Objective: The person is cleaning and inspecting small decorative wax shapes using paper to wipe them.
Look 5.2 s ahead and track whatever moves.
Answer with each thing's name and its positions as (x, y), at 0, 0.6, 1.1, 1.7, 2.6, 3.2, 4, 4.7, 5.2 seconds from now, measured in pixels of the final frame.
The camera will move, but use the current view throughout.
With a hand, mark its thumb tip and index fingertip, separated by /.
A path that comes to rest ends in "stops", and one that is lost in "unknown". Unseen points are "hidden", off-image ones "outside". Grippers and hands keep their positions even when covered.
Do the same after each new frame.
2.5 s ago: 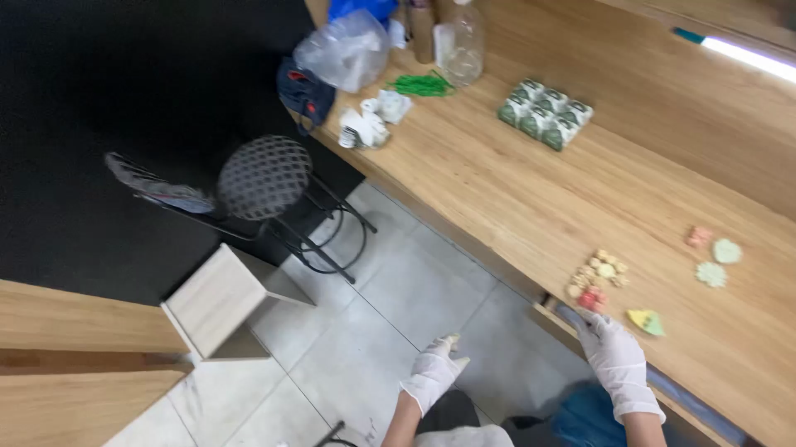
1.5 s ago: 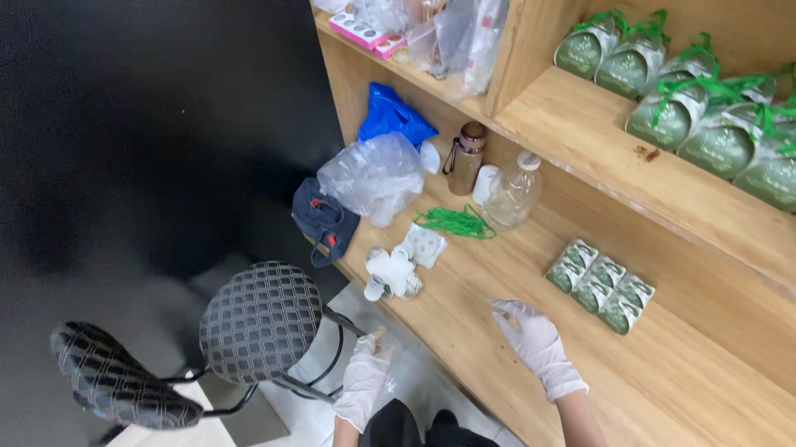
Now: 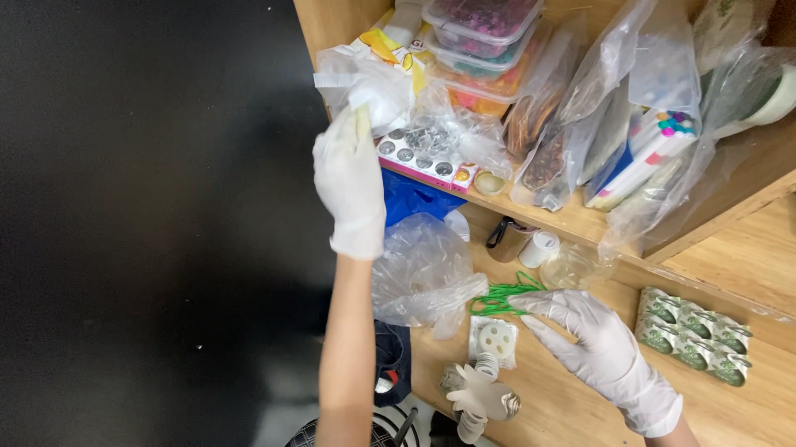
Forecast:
white paper tissue: (379, 99) outside outside outside outside outside outside outside outside
left hand: (363, 117)/(359, 107) outside/(560, 445) outside outside outside outside outside outside outside
right hand: (529, 329)/(521, 305) outside outside outside outside outside outside outside outside

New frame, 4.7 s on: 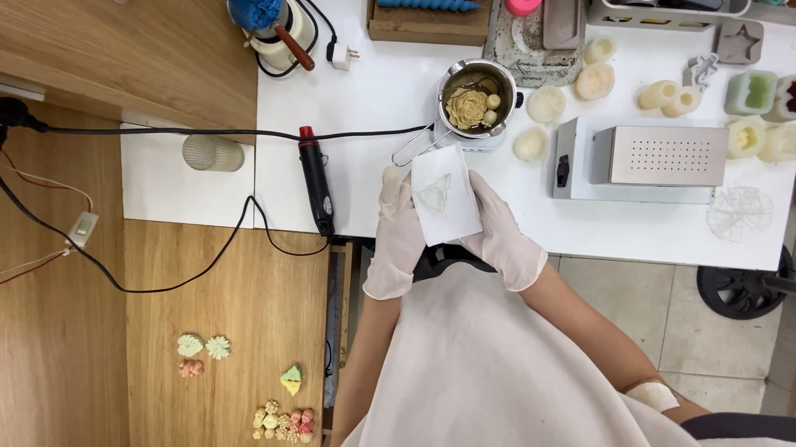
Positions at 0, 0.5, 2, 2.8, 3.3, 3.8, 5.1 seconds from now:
white paper tissue: (445, 196) (441, 163) (449, 213) (453, 227) (454, 237) (453, 222) (428, 208)
small triangular metal cutter: (434, 194) (455, 177) (484, 200) (480, 252) (478, 257) (456, 223) (469, 203)
left hand: (394, 174)/(436, 162) (429, 183)/(427, 155) (405, 247)/(452, 181) (512, 248)/(459, 159) (507, 269)/(456, 189) (477, 237)/(436, 173) (471, 194)/(453, 172)
right hand: (471, 173)/(440, 175) (462, 177)/(444, 146) (448, 230)/(442, 162) (453, 207)/(439, 156) (441, 226)/(429, 170) (457, 246)/(463, 186) (481, 199)/(497, 199)

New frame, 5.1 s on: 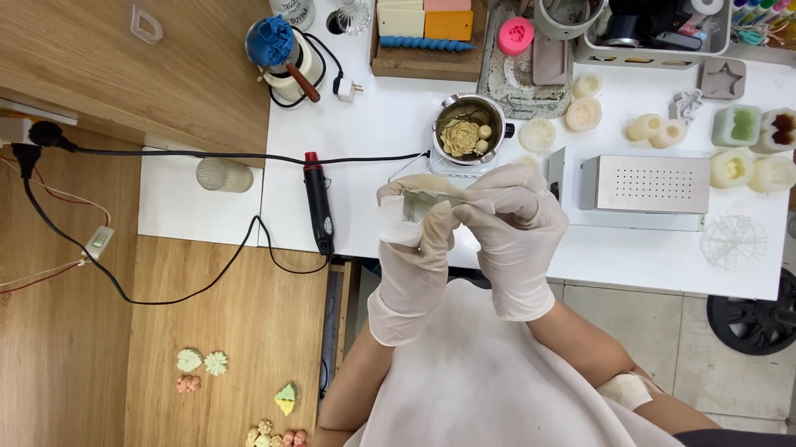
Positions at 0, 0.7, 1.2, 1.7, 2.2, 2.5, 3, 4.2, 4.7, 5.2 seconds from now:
white paper tissue: (410, 217) (440, 290) (439, 286) (424, 270) (412, 260) (423, 258) (420, 226) (469, 239) (492, 212) (512, 191)
small triangular metal cutter: (428, 205) (454, 272) (457, 265) (447, 255) (438, 234) (443, 234) (432, 206) (411, 226) (373, 218) (421, 225)
left hand: (448, 204)/(435, 185) (488, 283)/(462, 237) (491, 286)/(458, 234) (469, 276)/(453, 235) (461, 255)/(472, 242) (457, 237)/(446, 221) (397, 222)/(447, 187) (433, 244)/(394, 182) (403, 224)/(357, 169) (435, 238)/(411, 172)
right hand: (459, 210)/(474, 210) (470, 293)/(469, 244) (450, 271)/(465, 243) (455, 280)/(467, 242) (460, 235)/(473, 229) (468, 230)/(469, 218) (464, 207)/(458, 191) (501, 187)/(473, 162) (511, 178)/(480, 181) (517, 175)/(556, 175)

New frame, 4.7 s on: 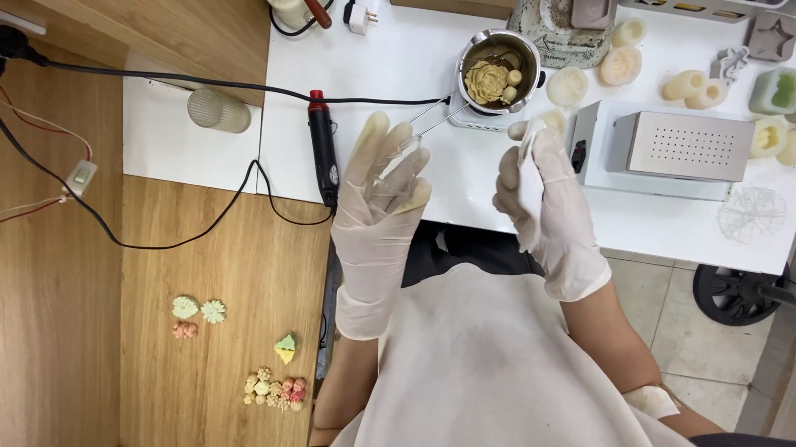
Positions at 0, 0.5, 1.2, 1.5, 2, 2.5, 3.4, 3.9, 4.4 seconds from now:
white paper tissue: (530, 180) (553, 156) (537, 203) (516, 225) (483, 229) (446, 190) (491, 191) (473, 179) (453, 213)
small triangular metal cutter: (391, 180) (444, 191) (433, 185) (429, 180) (446, 174) (441, 185) (468, 184) (453, 198) (436, 214)
left hand: (425, 189)/(373, 120) (459, 206)/(436, 126) (404, 175)/(460, 133) (399, 163)/(466, 149) (416, 157)/(467, 145) (425, 162)/(463, 151) (464, 139)/(511, 126) (455, 146)/(495, 109) (437, 148)/(486, 117)
right hand: (555, 141)/(520, 143) (561, 137)/(609, 140) (530, 177)/(561, 168) (519, 199)/(540, 192) (466, 218)/(489, 208) (442, 196)/(449, 179) (486, 173)/(502, 162) (470, 186)/(476, 166) (448, 199)/(447, 188)

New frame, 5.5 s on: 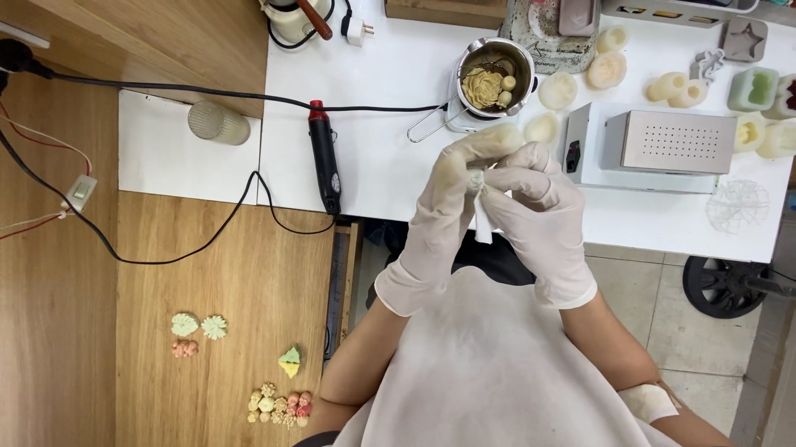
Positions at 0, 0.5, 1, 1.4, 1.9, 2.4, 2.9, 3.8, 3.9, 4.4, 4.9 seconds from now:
white paper tissue: (480, 209) (469, 188) (505, 268) (492, 242) (491, 148) (510, 161) (562, 201) (630, 142) (611, 136) (601, 112) (529, 121)
small triangular metal cutter: hidden (445, 166) (509, 224) hidden hidden hidden hidden (514, 164) (504, 167) (500, 175) (506, 188)
left hand: (456, 167)/(494, 144) (422, 136)/(467, 142) (547, 235)/(531, 237) (526, 202)/(523, 216) (448, 126)/(489, 116) (479, 129)/(501, 128) (542, 172)/(558, 164) (463, 119)/(534, 146) (457, 118)/(526, 146) (453, 129)/(510, 160) (465, 138)/(508, 134)
right hand: (482, 194)/(481, 188) (525, 153)/(494, 128) (610, 80)/(630, 7) (656, 38)/outside (484, 164)/(487, 130) (494, 153)/(517, 134) (542, 176)/(573, 182) (610, 136)/(644, 143) (598, 139)/(625, 129) (591, 125)/(631, 108) (530, 138)/(567, 135)

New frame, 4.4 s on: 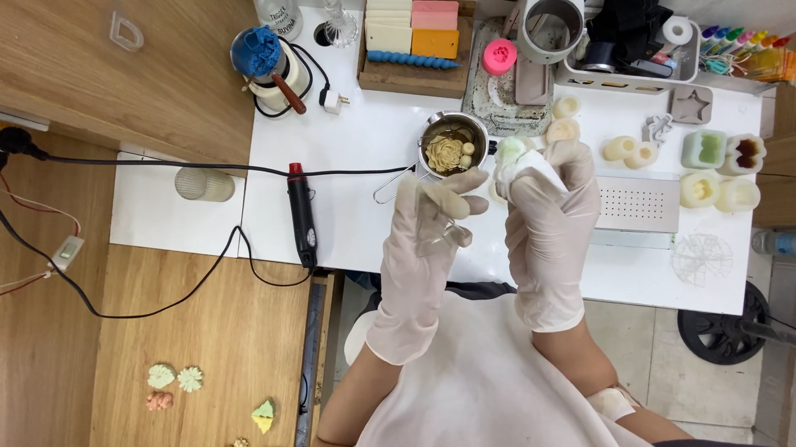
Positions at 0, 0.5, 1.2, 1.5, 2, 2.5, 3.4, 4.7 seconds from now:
white paper tissue: (525, 169) (470, 175) (480, 166) (464, 187) (466, 215) (460, 226) (464, 221) (467, 223)
small triangular metal cutter: (442, 223) (451, 234) (415, 234) (437, 244) (436, 240) (426, 247) (425, 252) (415, 255)
left hand: (398, 185)/(450, 211) (411, 191)/(452, 187) (387, 198)/(427, 214) (418, 204)/(448, 181) (422, 201)/(442, 200) (418, 212)/(441, 210) (419, 217)/(439, 205) (395, 203)/(430, 223)
right hand: (517, 180)/(549, 166) (473, 189)/(503, 187) (502, 174)/(508, 158) (470, 205)/(469, 149) (487, 203)/(465, 182) (475, 231)/(487, 211) (472, 206)/(490, 186) (468, 224)/(458, 222)

